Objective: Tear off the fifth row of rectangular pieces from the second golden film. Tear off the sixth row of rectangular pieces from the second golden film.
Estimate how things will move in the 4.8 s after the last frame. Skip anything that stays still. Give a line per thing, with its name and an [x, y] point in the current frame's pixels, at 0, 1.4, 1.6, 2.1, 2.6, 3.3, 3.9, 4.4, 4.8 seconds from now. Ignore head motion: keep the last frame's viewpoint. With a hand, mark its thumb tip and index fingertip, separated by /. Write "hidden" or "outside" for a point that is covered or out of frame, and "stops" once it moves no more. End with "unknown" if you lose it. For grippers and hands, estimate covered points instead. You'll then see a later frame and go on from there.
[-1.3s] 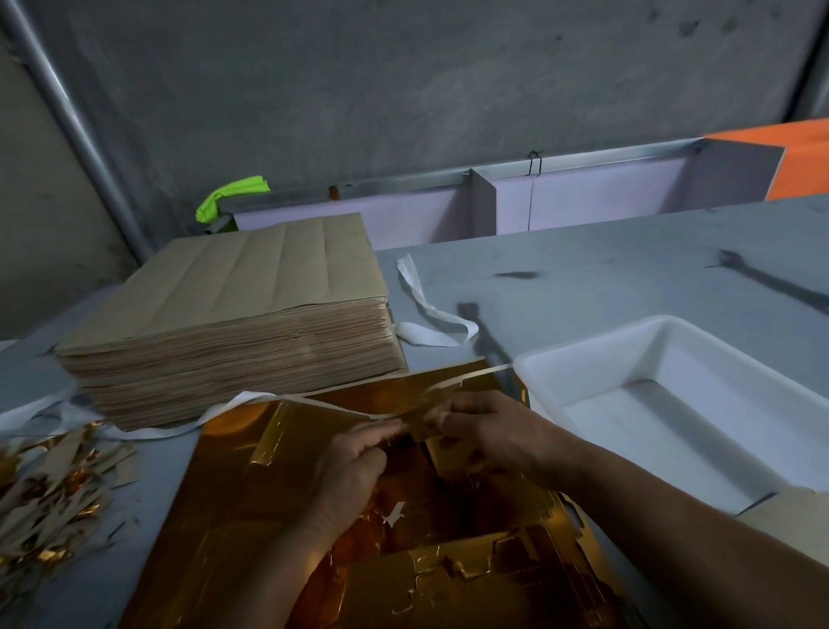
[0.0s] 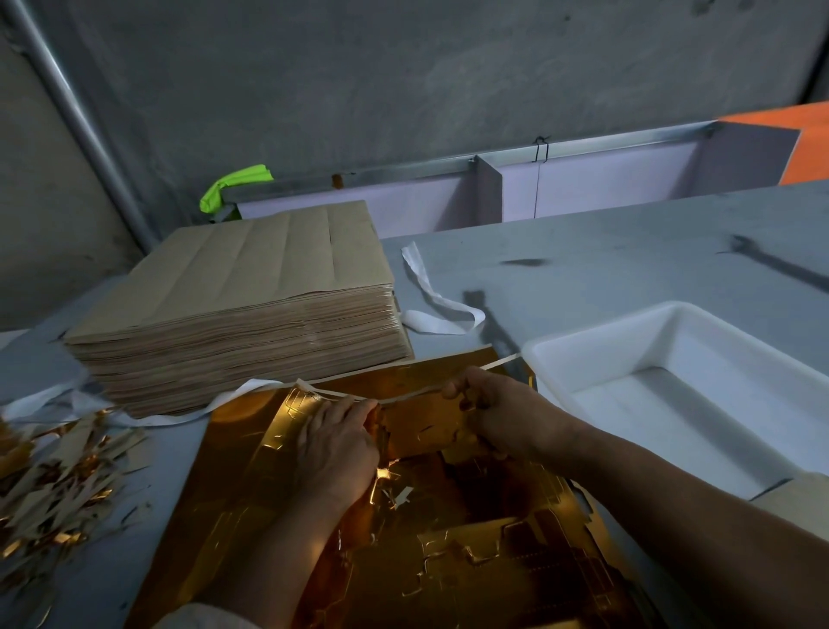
die-cut golden film sheet: [414, 519] [417, 520] [418, 521] [419, 519] [420, 522] [419, 521] [419, 520] [423, 538] [431, 539]
rectangular golden film piece: [417, 428] [421, 444] [419, 439] [418, 418] [417, 421] [390, 424] [359, 369] [437, 382] [458, 405]
left hand: [364, 424]/[369, 388] [364, 427]/[370, 390] [359, 417]/[367, 386] [341, 373]/[365, 387] [388, 404]/[393, 414] [356, 404]/[362, 414] [328, 376]/[328, 371] [419, 387]/[403, 352] [445, 415]/[427, 382]
right hand: [460, 414]/[442, 393] [479, 379]/[467, 391] [476, 381]/[461, 392] [483, 382]/[466, 380] [475, 365]/[464, 374] [477, 377]/[475, 394] [451, 442]/[447, 459] [462, 514]/[463, 526] [464, 513]/[460, 524]

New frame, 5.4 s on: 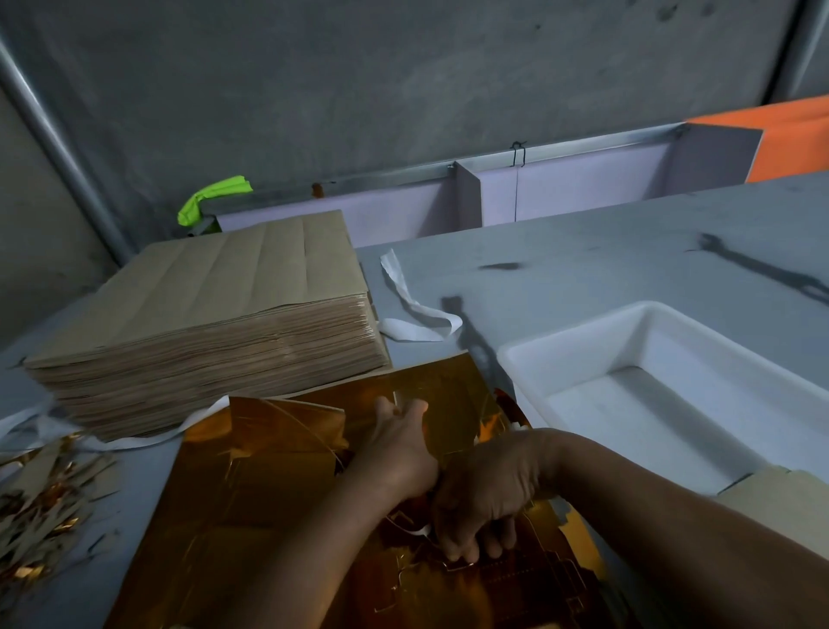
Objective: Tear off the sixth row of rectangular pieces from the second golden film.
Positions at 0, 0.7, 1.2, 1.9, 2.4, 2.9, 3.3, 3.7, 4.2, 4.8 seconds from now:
die-cut golden film sheet: [408, 564] [411, 561] [417, 553] [397, 536] [392, 539] [390, 544] stops
rectangular golden film piece: [438, 418] [445, 401] [443, 384] [425, 377] stops
rectangular golden film piece: hidden hidden hidden hidden [320, 434] [325, 440] [334, 439] [321, 415] [315, 409] [333, 409]
left hand: [432, 463]/[425, 393] [461, 444]/[420, 383] [448, 427]/[420, 369] [366, 386]/[355, 369] [293, 452]/[247, 430] [293, 455]/[253, 433] [285, 446]/[279, 453] [270, 423]/[279, 441] [255, 419]/[269, 433] [267, 409]/[290, 425]
right hand: [442, 533]/[440, 541] [449, 506]/[441, 512] [438, 519]/[432, 527] [430, 444]/[426, 463] [431, 417]/[430, 433] [431, 438]/[429, 449] [430, 441]/[431, 453] [433, 441]/[433, 454] [430, 423]/[431, 437] [423, 392]/[426, 414]

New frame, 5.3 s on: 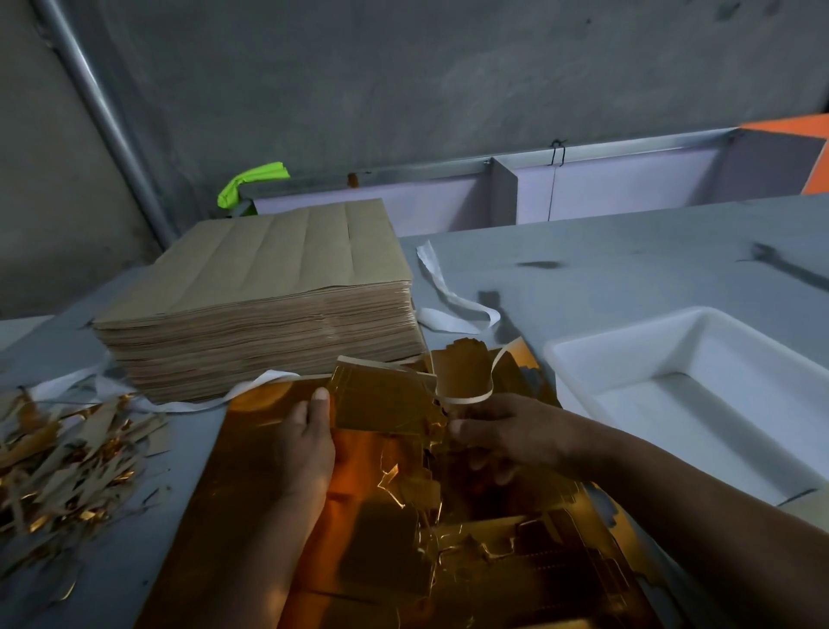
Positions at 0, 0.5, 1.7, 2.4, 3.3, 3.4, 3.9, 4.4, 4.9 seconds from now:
rectangular golden film piece: [385, 398] [387, 402] [391, 400] [392, 404] [400, 402] [401, 403] [403, 406] [408, 406] [417, 400]
left hand: [317, 386]/[334, 415] [317, 386]/[336, 413] [325, 387]/[341, 416] [327, 387]/[344, 414] [330, 388]/[346, 415] [330, 388]/[346, 416] [345, 392]/[351, 415] [332, 388]/[347, 417] [340, 392]/[348, 412]
right hand: [449, 422]/[444, 426] [445, 424]/[437, 435] [449, 420]/[452, 438] [449, 426]/[452, 440] [451, 418]/[458, 438] [453, 422]/[460, 440] [456, 424]/[467, 446] [459, 412]/[467, 435] [474, 405]/[472, 415]

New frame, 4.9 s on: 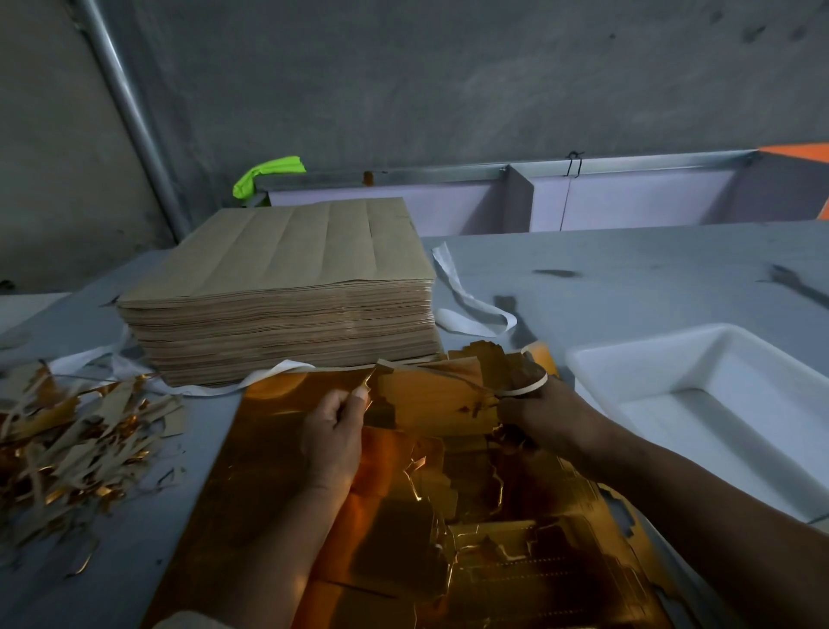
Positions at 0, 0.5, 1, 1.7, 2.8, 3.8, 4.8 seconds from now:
rectangular golden film piece: [437, 398] [446, 400] [449, 400] [436, 392] [422, 399] [414, 395] [372, 368]
left hand: [359, 385]/[366, 406] [352, 385]/[360, 408] [343, 382]/[352, 410] [361, 390]/[365, 391] [363, 396]/[373, 409] [349, 392]/[356, 396] [316, 392]/[325, 395]
right hand: [494, 407]/[492, 417] [504, 383]/[495, 397] [514, 377]/[506, 374] [501, 381]/[491, 368] [498, 403]/[484, 385] [529, 372]/[522, 356] [489, 467]/[502, 489]

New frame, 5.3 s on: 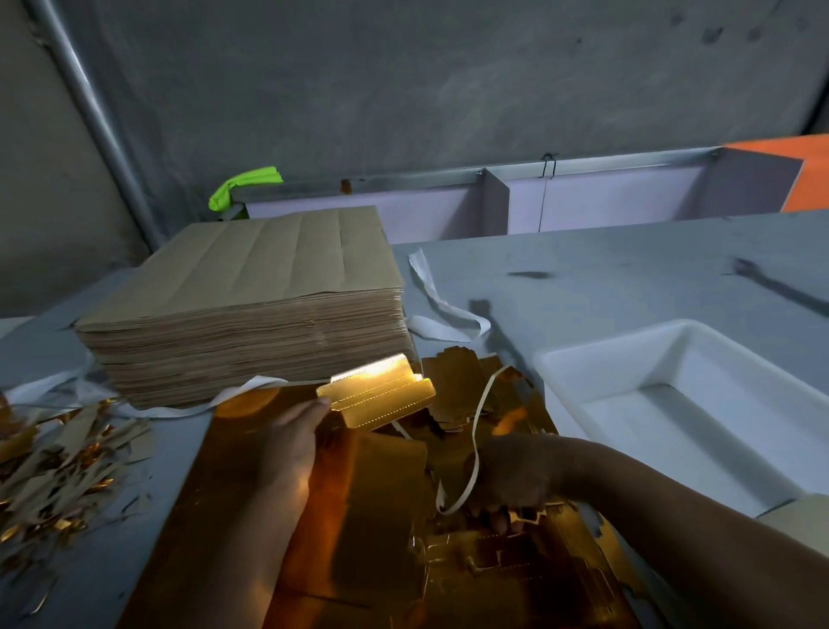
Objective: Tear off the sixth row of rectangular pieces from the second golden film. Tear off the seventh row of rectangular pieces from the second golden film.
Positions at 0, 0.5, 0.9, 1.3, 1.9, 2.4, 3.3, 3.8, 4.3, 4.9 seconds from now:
die-cut golden film sheet: [425, 542] [427, 541] [426, 538] [427, 534] [434, 530] [437, 530] [436, 532] [430, 534] stops
rectangular golden film piece: [377, 392] [374, 387] [378, 373] [395, 354] [429, 345] [437, 364] [460, 378] stops
rectangular golden film piece: hidden hidden hidden hidden hidden hidden hidden [391, 448] [386, 452] [371, 437]
left hand: [327, 391]/[329, 395] [329, 395]/[331, 399] [333, 380]/[332, 382] [352, 362]/[349, 361] [388, 339]/[387, 339] [423, 378]/[422, 374] [442, 386]/[440, 384] [325, 402]/[327, 414] [329, 413]/[341, 437] [296, 415]/[318, 432]
right hand: [464, 490]/[482, 510] [472, 490]/[486, 508] [475, 486]/[487, 501] [474, 486]/[486, 502] [475, 496]/[487, 508] [473, 497]/[487, 512] [473, 497]/[483, 511] [469, 493]/[483, 507] [467, 474]/[477, 500] [466, 446]/[460, 455]

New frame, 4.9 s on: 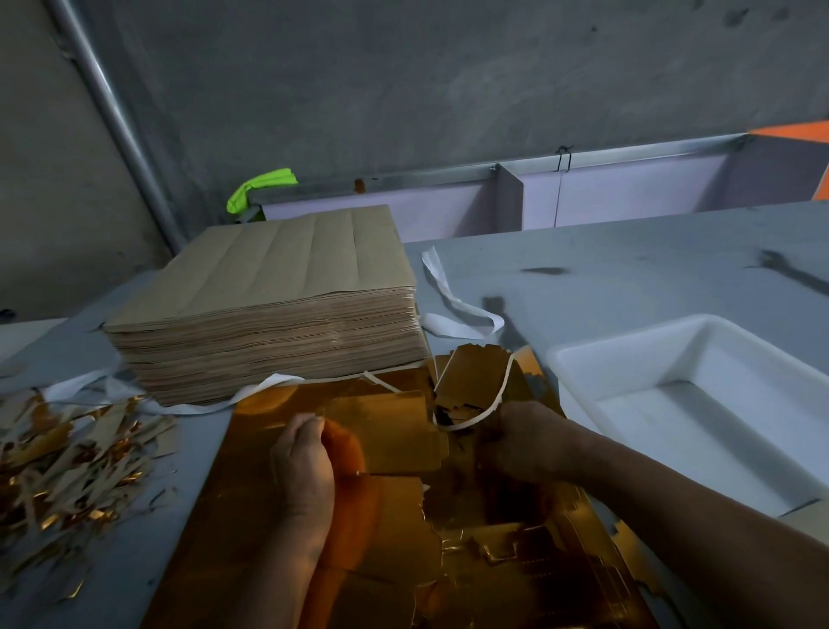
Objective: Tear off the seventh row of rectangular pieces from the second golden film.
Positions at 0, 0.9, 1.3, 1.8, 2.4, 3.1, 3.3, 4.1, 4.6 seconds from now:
rectangular golden film piece: [385, 433] [381, 433] [386, 433] [400, 447] [399, 449] [403, 453] [408, 451] [413, 448] [415, 408]
left hand: [311, 411]/[333, 428] [314, 397]/[330, 433] [315, 399]/[332, 434] [333, 399]/[347, 436] [330, 400]/[346, 432] [334, 405]/[347, 430] [339, 404]/[351, 428] [335, 407]/[348, 425] [330, 405]/[344, 420]
right hand: [478, 443]/[473, 451] [446, 433]/[452, 429] [463, 465]/[460, 463] [446, 447]/[451, 455] [448, 462]/[452, 475] [453, 458]/[459, 473] [458, 452]/[464, 469] [460, 439]/[466, 456] [471, 409]/[478, 427]

